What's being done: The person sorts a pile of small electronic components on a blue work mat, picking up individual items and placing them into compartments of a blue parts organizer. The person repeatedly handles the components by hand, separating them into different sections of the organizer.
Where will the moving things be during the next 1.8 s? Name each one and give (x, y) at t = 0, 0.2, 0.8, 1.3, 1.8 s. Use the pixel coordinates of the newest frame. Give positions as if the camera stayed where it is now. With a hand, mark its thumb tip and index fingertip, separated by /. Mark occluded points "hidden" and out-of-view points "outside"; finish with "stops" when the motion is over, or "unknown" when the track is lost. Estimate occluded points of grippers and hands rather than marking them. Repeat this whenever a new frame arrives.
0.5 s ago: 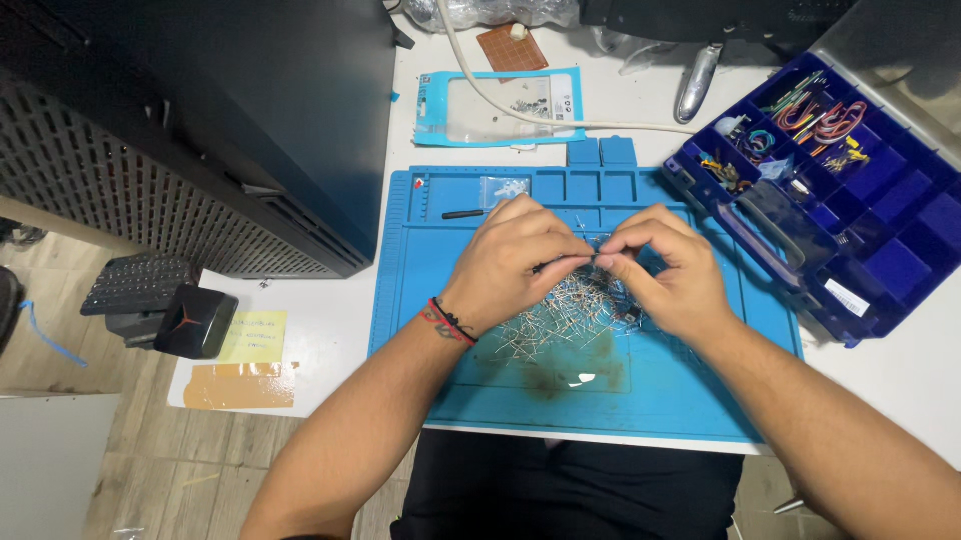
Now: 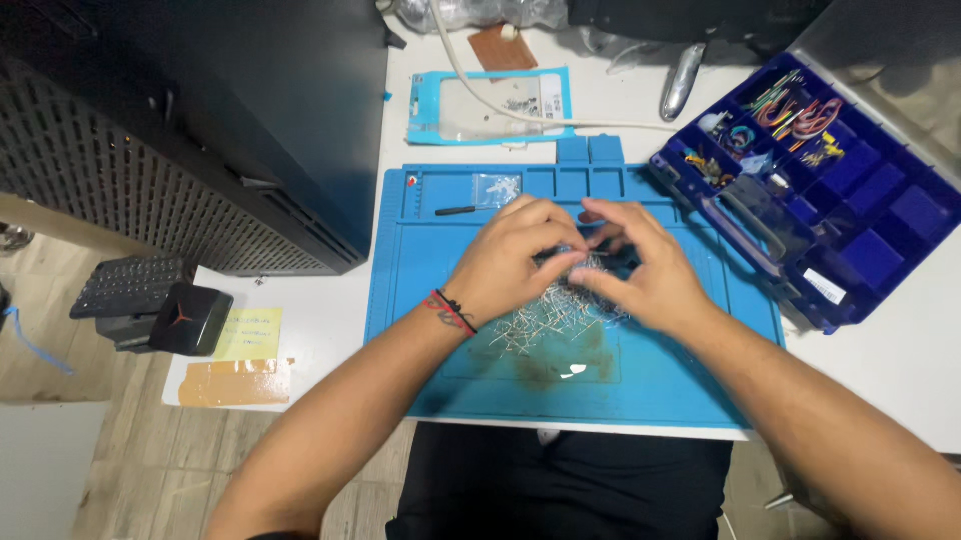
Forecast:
small electronic component with wire leads: (586, 253) (518, 268) (574, 275) (583, 246) (583, 245)
left hand: (577, 254)/(580, 247) (514, 273)/(516, 273) (565, 283)/(568, 272) (580, 247)/(580, 237) (575, 247)/(577, 241)
right hand: (579, 279)/(589, 207) (765, 391)/(722, 234) (674, 330)/(662, 265) (589, 252)/(591, 241) (589, 253)/(590, 242)

